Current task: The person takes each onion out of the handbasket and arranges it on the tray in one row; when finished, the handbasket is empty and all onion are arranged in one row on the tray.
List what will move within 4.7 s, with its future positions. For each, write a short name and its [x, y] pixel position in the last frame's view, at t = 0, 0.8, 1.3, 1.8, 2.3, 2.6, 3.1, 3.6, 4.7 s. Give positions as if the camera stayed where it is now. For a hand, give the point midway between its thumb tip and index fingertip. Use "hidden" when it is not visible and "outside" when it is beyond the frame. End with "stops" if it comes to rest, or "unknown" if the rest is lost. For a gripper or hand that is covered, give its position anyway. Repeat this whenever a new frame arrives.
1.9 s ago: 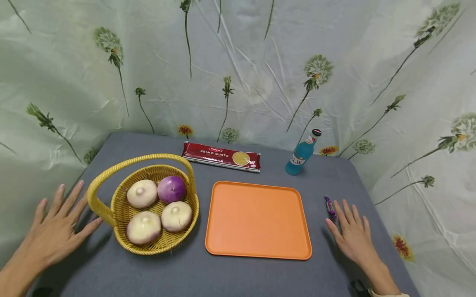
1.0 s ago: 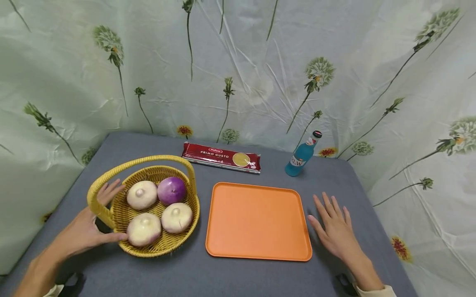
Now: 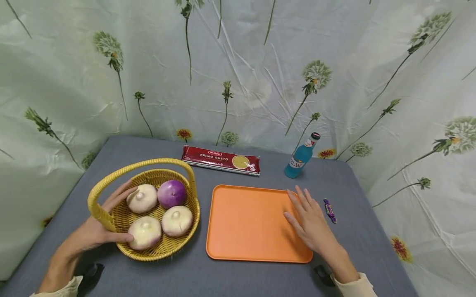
right hand: [284, 203] [256, 203] [238, 203] [213, 208] [186, 220] [176, 224] [168, 225] [165, 229] [162, 229]

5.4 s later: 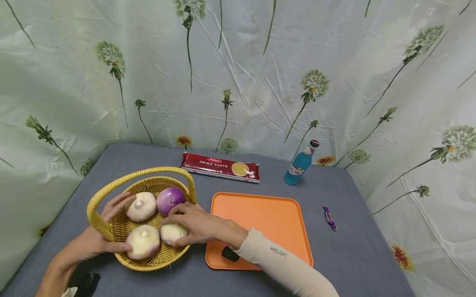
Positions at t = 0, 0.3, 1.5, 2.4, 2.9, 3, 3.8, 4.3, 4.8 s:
white peeled onion: [175, 232] [175, 232] [181, 231] [205, 225] [216, 225] [218, 224] [227, 222] stops
right hand: [163, 236] [162, 237] [170, 238] [195, 233] [206, 231] [208, 230] [218, 226] stops

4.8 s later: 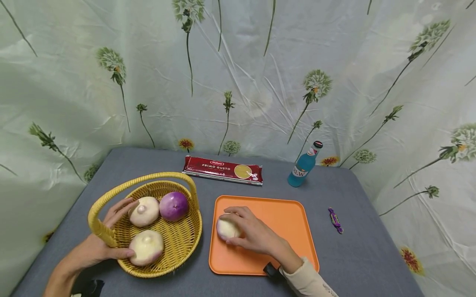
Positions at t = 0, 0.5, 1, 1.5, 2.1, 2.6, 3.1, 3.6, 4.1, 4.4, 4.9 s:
right hand: [220, 232] [218, 232] [217, 231] [214, 231] [213, 230] [214, 229] [209, 230] [198, 238] [179, 254] [163, 260] [151, 258]

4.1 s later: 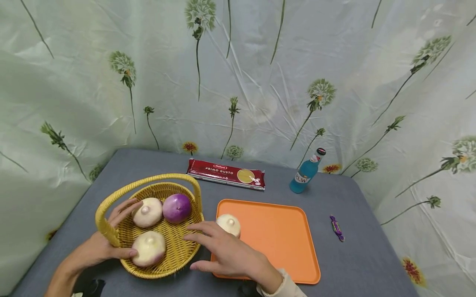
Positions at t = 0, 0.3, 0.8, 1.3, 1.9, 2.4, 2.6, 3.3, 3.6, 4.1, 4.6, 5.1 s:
white peeled onion: [149, 248] [149, 248] [149, 248] [149, 248] [148, 248] [149, 249] [150, 250] [155, 245] [160, 243] [165, 241] [173, 239] [187, 234]
right hand: [183, 255] [167, 260] [155, 259] [145, 254] [141, 252] [143, 253] [142, 254] [146, 251] [151, 250] [156, 248] [165, 247] [181, 242]

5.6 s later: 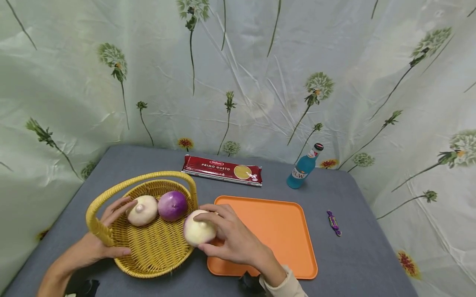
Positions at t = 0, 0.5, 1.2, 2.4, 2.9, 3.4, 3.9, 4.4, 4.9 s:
white peeled onion: [200, 229] [213, 224] [233, 220] [245, 219] [248, 217] [250, 219] [251, 220] stops
right hand: [193, 236] [207, 232] [228, 227] [241, 224] [244, 222] [245, 222] [245, 223] [243, 226] [243, 227]

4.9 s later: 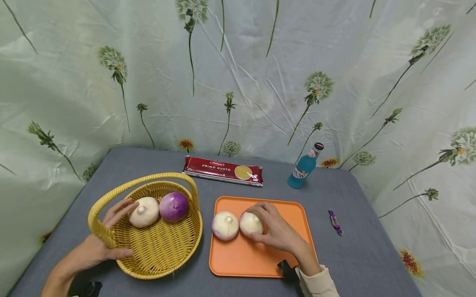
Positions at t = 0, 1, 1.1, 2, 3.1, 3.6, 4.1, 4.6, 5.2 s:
right hand: [244, 227] [244, 228] [243, 228] [244, 227] [234, 220] [222, 221] [207, 229] [188, 231] [159, 234]

